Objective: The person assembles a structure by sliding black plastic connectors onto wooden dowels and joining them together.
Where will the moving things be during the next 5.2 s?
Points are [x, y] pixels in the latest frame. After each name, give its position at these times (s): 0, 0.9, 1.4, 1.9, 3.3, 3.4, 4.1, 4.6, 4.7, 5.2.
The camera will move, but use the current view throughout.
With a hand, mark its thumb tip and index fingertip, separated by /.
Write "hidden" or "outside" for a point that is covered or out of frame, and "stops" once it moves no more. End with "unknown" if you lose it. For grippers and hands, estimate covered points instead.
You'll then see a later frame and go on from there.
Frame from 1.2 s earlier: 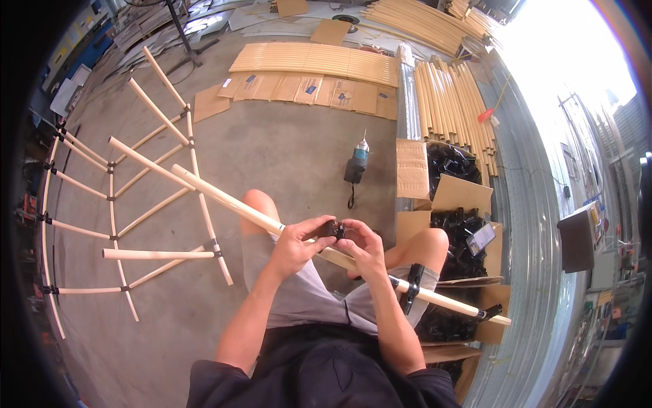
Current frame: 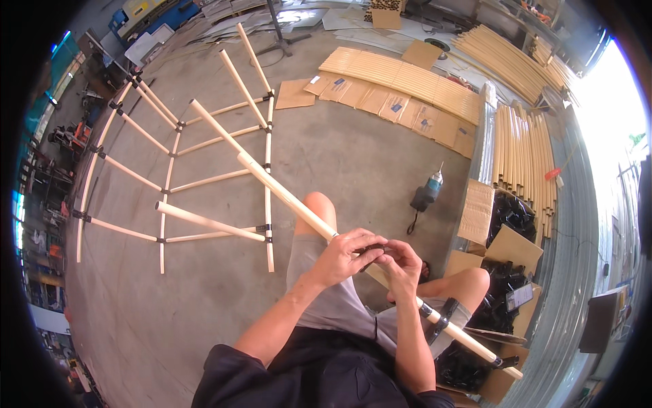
black plastic connector: [371, 252] [365, 261] [364, 261] [231, 174] [241, 171] [243, 171] [251, 167] [258, 170] [255, 171] [244, 165]
long wooden dowel with black connectors: [371, 268] [371, 268] [371, 268] [341, 244] [329, 237] [329, 238] [329, 236] [317, 222] [310, 216] [293, 193]
left hand: [380, 253]/[383, 240] [376, 253]/[377, 242] [364, 246]/[367, 236] [224, 160]/[224, 157] [246, 157]/[246, 153] [248, 158]/[247, 154] [253, 160]/[250, 150] [261, 174]/[256, 158] [259, 176]/[252, 157] [246, 172]/[243, 152]
right hand: [379, 255]/[385, 242] [375, 256]/[380, 243] [371, 260]/[376, 242] [361, 266]/[369, 253] [355, 263]/[360, 245] [355, 263]/[361, 245] [354, 253]/[360, 239] [266, 158]/[266, 163] [263, 159]/[262, 164] [256, 156]/[254, 158]

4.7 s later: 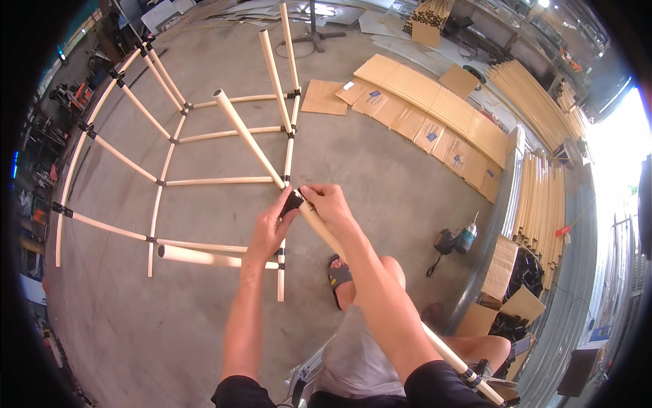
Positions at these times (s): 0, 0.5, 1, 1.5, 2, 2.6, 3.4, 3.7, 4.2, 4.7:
black plastic connector: [291, 202] [278, 193] [272, 181] [272, 184] [278, 188] [275, 187] [273, 187] [273, 186] [272, 186] [274, 192]
long wooden dowel with black connectors: [385, 298] [373, 279] [370, 279] [373, 281] [368, 279] stops
left hand: [296, 211]/[290, 186] [279, 201]/[280, 175] [275, 189]/[275, 166] [275, 192]/[279, 168] [279, 196]/[281, 173] [277, 195]/[279, 173] [275, 196]/[277, 173] [275, 194]/[277, 173] [274, 194]/[275, 173] [277, 199]/[279, 183]
right hand: [303, 187]/[299, 192] [296, 184]/[291, 184] [288, 178]/[285, 176] [289, 179]/[285, 175] [294, 182]/[288, 179] [290, 186]/[286, 179] [288, 187]/[285, 181] [289, 186]/[286, 178] [287, 187]/[282, 180] [291, 190]/[287, 187]

